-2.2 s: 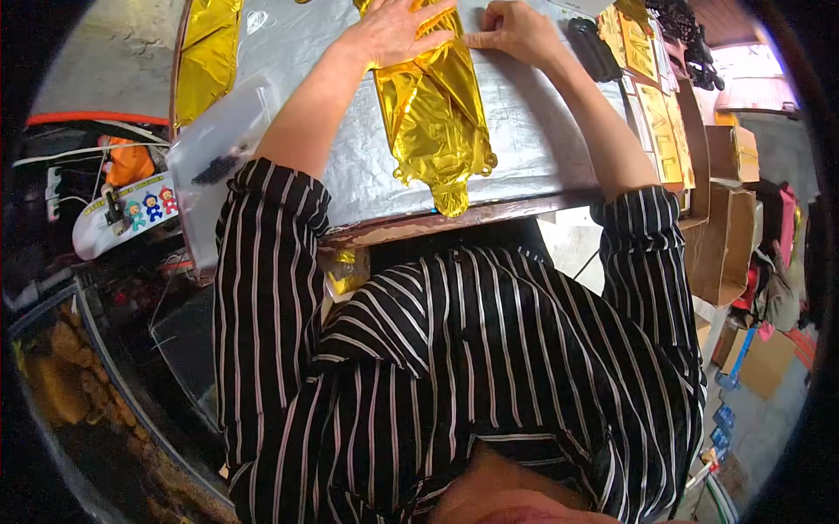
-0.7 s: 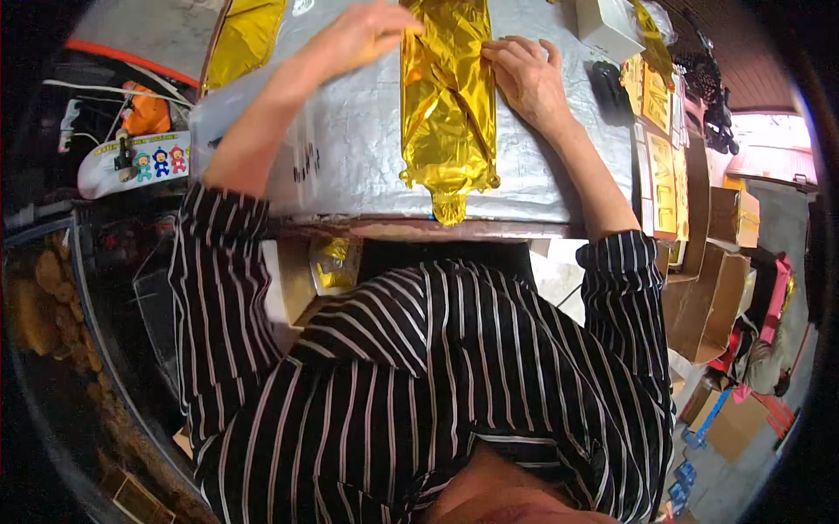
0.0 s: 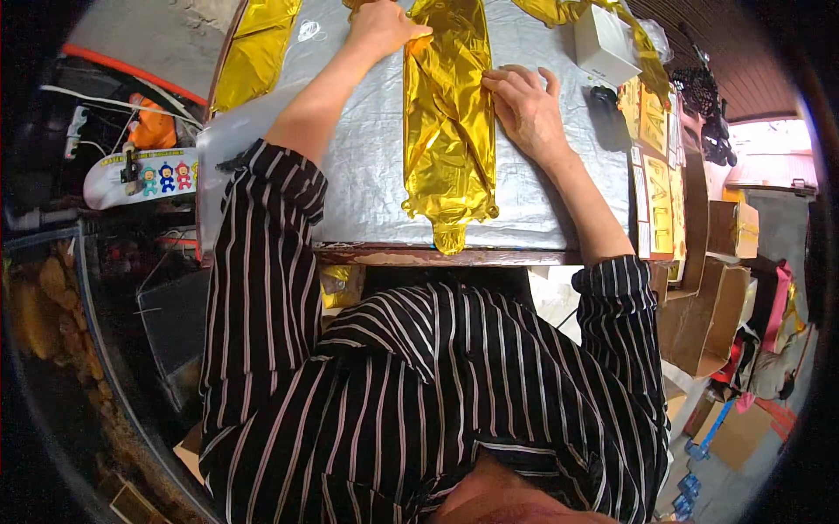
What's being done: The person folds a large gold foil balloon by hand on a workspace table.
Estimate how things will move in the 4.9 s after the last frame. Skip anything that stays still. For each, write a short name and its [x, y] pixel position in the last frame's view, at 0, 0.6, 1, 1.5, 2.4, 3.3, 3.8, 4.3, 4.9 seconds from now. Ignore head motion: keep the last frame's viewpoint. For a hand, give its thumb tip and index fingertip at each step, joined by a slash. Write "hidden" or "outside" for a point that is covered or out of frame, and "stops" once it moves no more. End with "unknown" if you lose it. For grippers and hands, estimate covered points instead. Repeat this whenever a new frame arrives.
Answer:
left hand: [424, 30]/[402, 28] [428, 14]/[413, 13] [433, 22]/[413, 24] [430, 3]/[429, 5] outside [434, 3]/outside [448, 35]/[438, 28] [442, 30]/[430, 26] [435, 25]/[432, 25]

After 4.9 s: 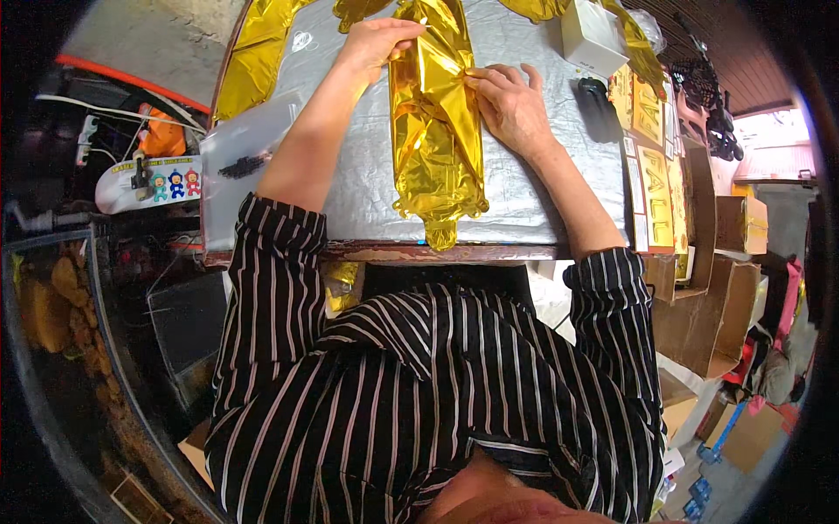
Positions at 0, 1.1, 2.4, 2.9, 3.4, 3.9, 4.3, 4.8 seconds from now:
left hand: [420, 29]/[419, 29] [415, 32]/[421, 6] [415, 27]/[393, 26] [403, 18]/[403, 20] [414, 31]/[410, 21] [426, 61]/[429, 29] [429, 63]/[431, 30] [434, 63]/[429, 31]
right hand: [478, 95]/[469, 80] [478, 95]/[467, 79] [480, 93]/[469, 79] [475, 95]/[466, 79] [479, 96]/[470, 80] [478, 94]/[468, 79] [491, 74]/[463, 51] [496, 74]/[467, 50]

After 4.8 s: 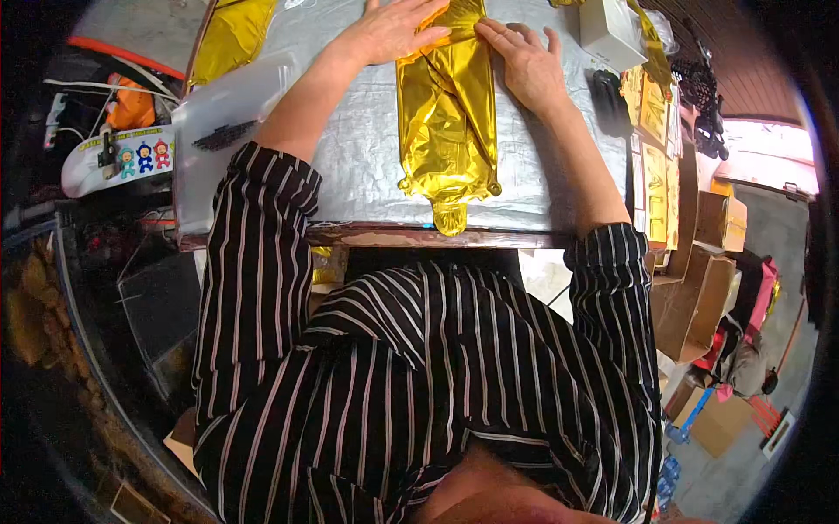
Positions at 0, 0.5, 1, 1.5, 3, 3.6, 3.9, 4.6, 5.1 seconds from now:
gold foil balloon: [446, 76] [447, 75] [446, 75] [445, 65] [440, 66] [438, 74] [441, 78] [441, 83] [438, 39]
left hand: [446, 33]/outside [447, 30]/outside [441, 33]/outside [445, 31]/outside [407, 49]/[408, 10] [400, 89]/[404, 18] [372, 108]/[397, 85] [414, 100]/[449, 75] [410, 37]/[396, 48]
right hand: [508, 52]/[481, 24] [453, 103]/[447, 53] [467, 47]/[471, 11] [486, 47]/[490, 18] [479, 98]/[474, 63] [476, 97]/[472, 61] [472, 106]/[472, 63] [488, 94]/[474, 62] [479, 66]/[479, 58]

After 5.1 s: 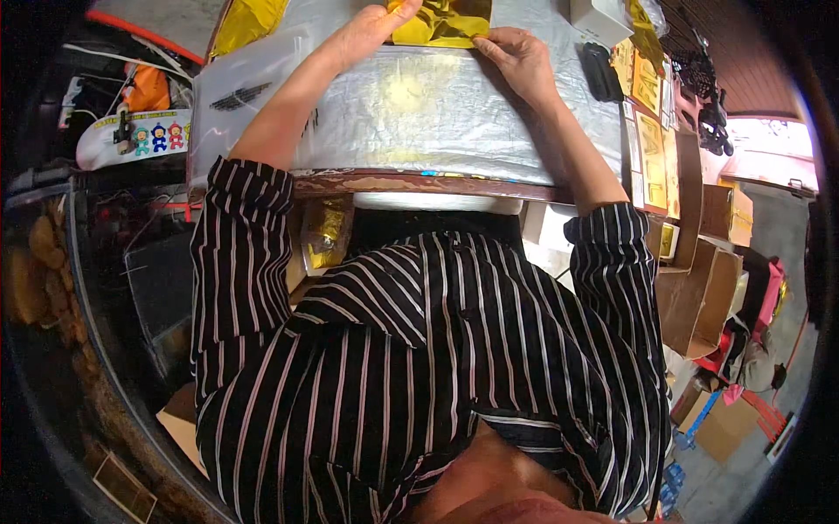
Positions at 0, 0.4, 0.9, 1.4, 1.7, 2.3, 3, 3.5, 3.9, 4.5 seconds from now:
left hand: [415, 13]/[403, 27] [426, 28]/[412, 31] [424, 23]/[412, 27] [422, 21]/[407, 27] [420, 20]/[406, 26] [409, 44]/[396, 40] [401, 44]/[388, 49] stops
right hand: [478, 43]/[478, 37] [482, 39]/[482, 39] [473, 46]/[472, 36] [473, 46]/[473, 38] [473, 48]/[481, 46] [473, 43]/[479, 41] [470, 45]/[479, 43] [470, 42]/[481, 44] [472, 44]/[481, 47] [448, 38]/[468, 3]

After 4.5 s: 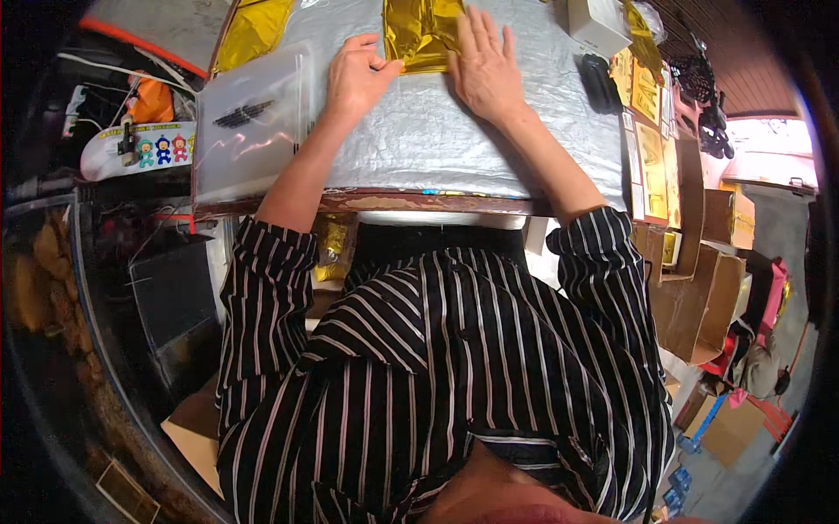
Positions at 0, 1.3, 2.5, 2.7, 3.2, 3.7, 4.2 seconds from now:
gold foil balloon: [425, 30] [430, 30] [453, 22] [456, 6] [453, 109] stops
left hand: [399, 63]/[384, 68] [424, 60]/[415, 28] outside outside [368, 88]/[389, 42] [395, 91]/[435, 67] [397, 87]/[435, 71]
right hand: [445, 54]/[465, 16] [446, 22]/outside outside outside [507, 129]/[495, 117] [506, 134]/[492, 119] [521, 103]/[497, 72]

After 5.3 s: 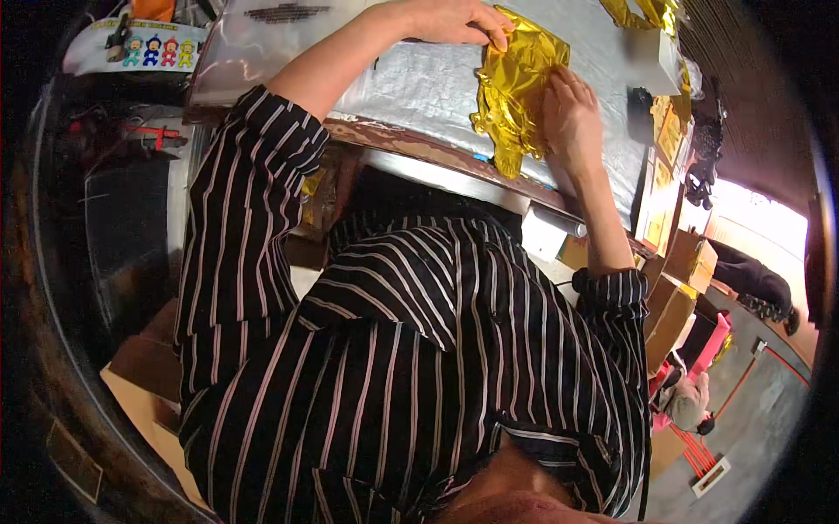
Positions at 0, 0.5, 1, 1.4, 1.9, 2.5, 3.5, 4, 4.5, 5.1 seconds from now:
left hand: [487, 43]/[501, 47] [484, 44]/[497, 46] [484, 47]/[494, 46] [487, 48]/[487, 47] [492, 51]/[494, 43] [489, 31]/[505, 27] [493, 49]/[509, 25] [497, 48]/[510, 23] [493, 50]/[508, 28] [489, 66]/[514, 33]
right hand: [550, 90]/[550, 74] [520, 66]/[517, 52] [519, 72]/[504, 58] [517, 74]/[500, 55] [496, 66]/[509, 69] [495, 69]/[502, 69] [495, 77]/[501, 60] [494, 102]/[492, 69] [488, 127]/[487, 86] [503, 119]/[507, 75]

